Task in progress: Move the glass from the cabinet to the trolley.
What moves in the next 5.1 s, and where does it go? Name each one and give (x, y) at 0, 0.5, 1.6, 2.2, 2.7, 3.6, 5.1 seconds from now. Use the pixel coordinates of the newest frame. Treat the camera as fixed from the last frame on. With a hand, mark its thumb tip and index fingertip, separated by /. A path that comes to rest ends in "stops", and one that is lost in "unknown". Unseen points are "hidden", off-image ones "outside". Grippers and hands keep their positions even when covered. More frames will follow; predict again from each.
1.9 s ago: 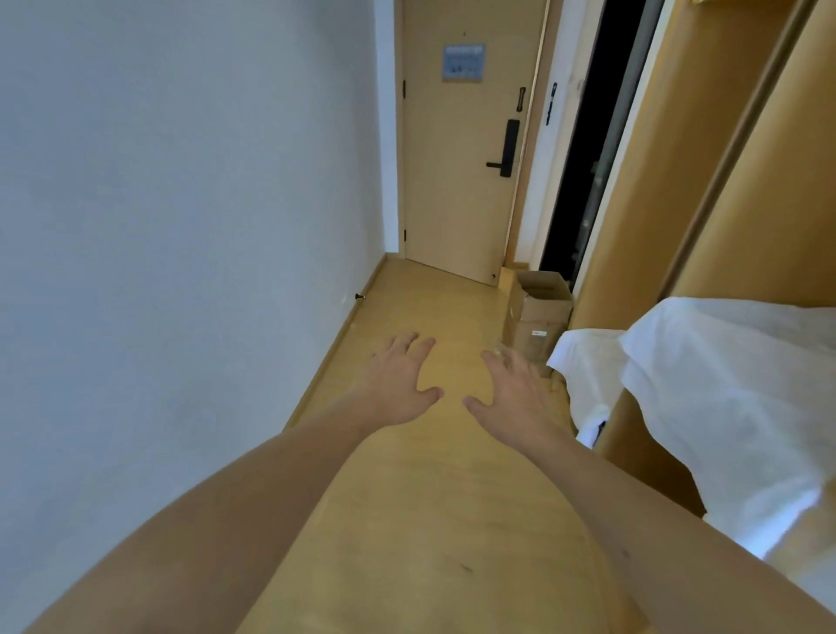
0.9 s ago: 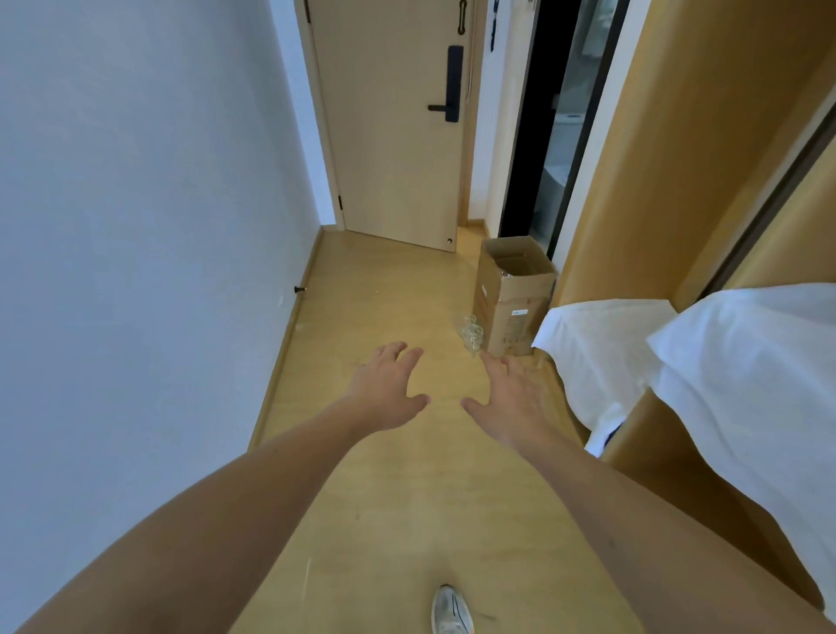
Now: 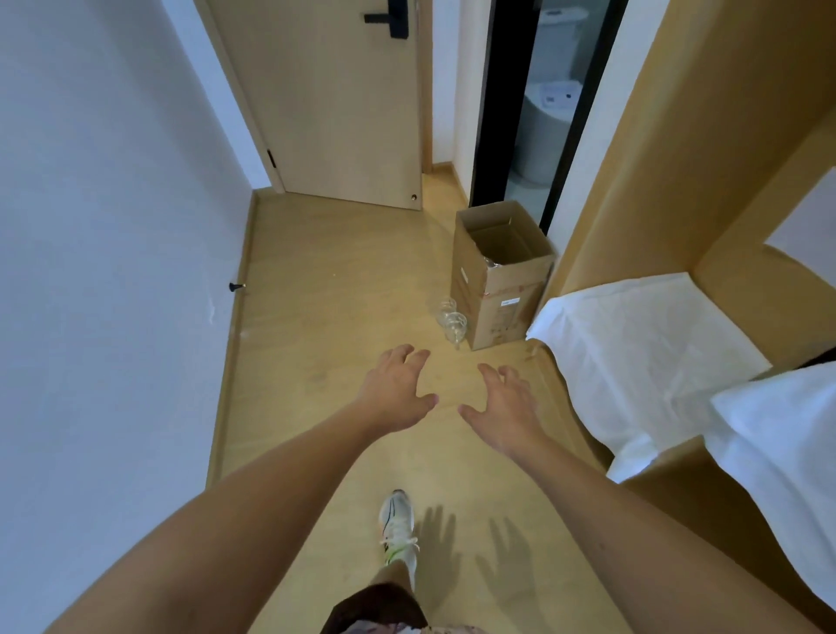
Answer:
clear glass mug: (447, 312) (447, 312) (447, 312) (447, 312) (447, 312) (449, 313) (439, 223)
clear glass mug: (455, 328) (455, 328) (455, 328) (455, 328) (455, 328) (454, 328) (456, 249)
left hand: (436, 395)/(422, 348) (410, 302)/(399, 277) (433, 250)/(426, 239) (433, 280)/(431, 270) (434, 307)/(433, 297) (441, 319)/(446, 294) (432, 224)/(434, 198)
right hand: (457, 402)/(481, 364) (416, 323)/(442, 301) (450, 260)/(467, 257) (436, 292)/(454, 290) (443, 310)/(461, 305) (439, 324)/(468, 319) (438, 244)/(471, 231)

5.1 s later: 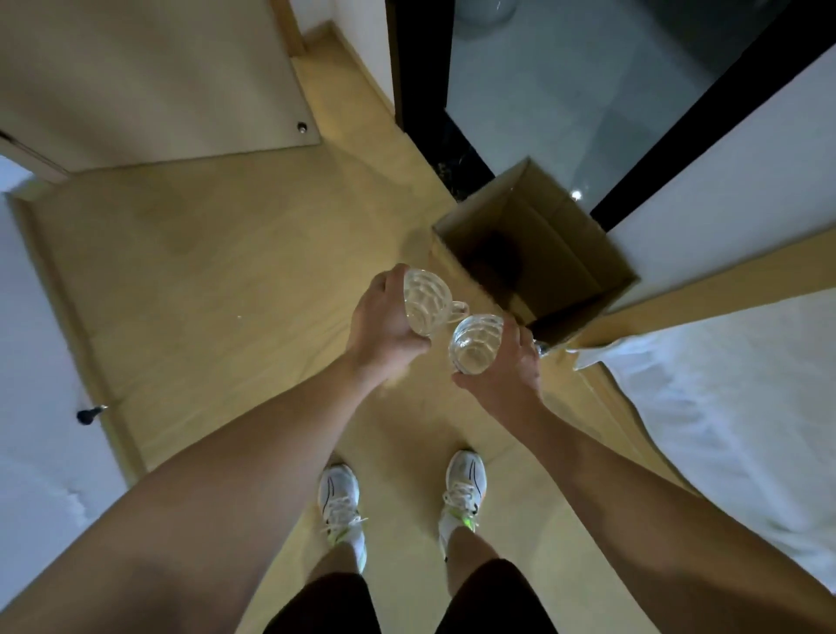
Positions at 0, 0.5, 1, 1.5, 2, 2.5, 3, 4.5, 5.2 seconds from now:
clear glass mug: (426, 301) outside hidden hidden hidden hidden hidden hidden hidden
clear glass mug: (477, 345) (677, 43) hidden hidden hidden hidden hidden hidden hidden
left hand: (429, 346)/(406, 271) outside unknown
right hand: (451, 376)/(503, 315) (582, 136)/outside unknown

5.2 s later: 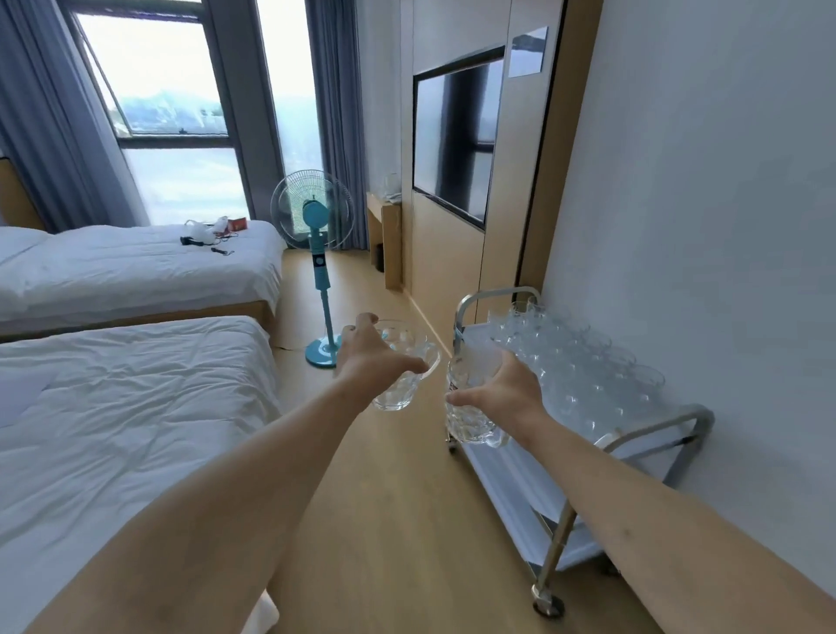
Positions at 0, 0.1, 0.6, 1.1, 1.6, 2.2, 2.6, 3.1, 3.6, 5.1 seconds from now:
clear glass mug: (398, 365) (396, 350) (406, 332) (445, 311) (468, 310) (464, 308) (465, 310) (475, 316) (477, 318) (480, 321)
clear glass mug: (473, 396) (467, 385) (462, 365) (485, 338) (502, 334) (491, 335) (485, 337) (492, 338) (493, 338) (496, 333)
left hand: (428, 364)/(379, 318) (422, 349)/(379, 306) (424, 334)/(397, 297) (460, 314)/(441, 285) (477, 314)/(467, 289) (468, 313)/(470, 294) (462, 316)/(475, 300) (462, 322)/(483, 308) (461, 321)/(488, 311) (465, 323)/(491, 314)
right hand: (441, 396)/(494, 352) (435, 381)/(491, 342) (433, 359)/(487, 337) (464, 332)/(506, 320) (483, 328)/(518, 322) (476, 328)/(507, 332) (471, 329)/(509, 335) (474, 336)/(509, 337) (475, 338)/(509, 337) (478, 332)/(514, 332)

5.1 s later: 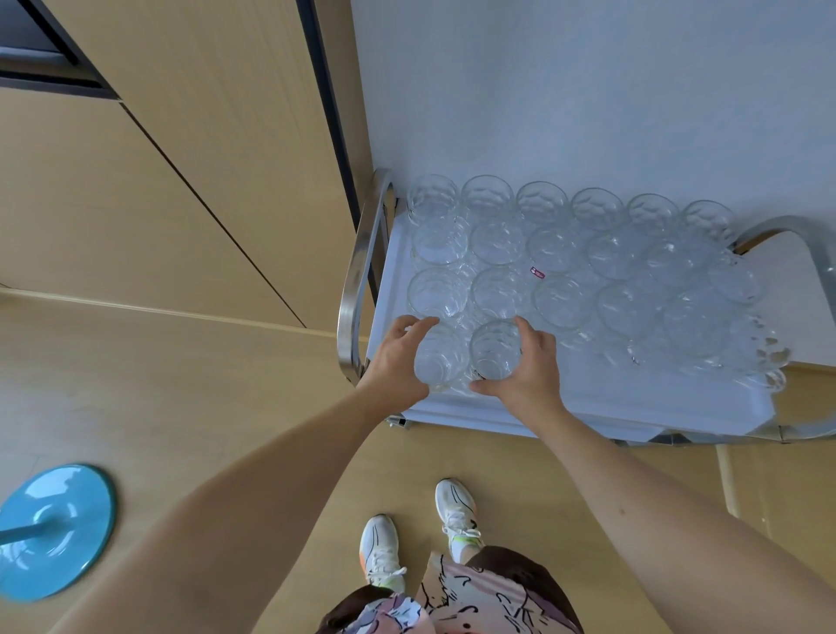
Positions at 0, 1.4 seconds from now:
left hand: (416, 388)/(435, 320) (438, 394)/(428, 309)

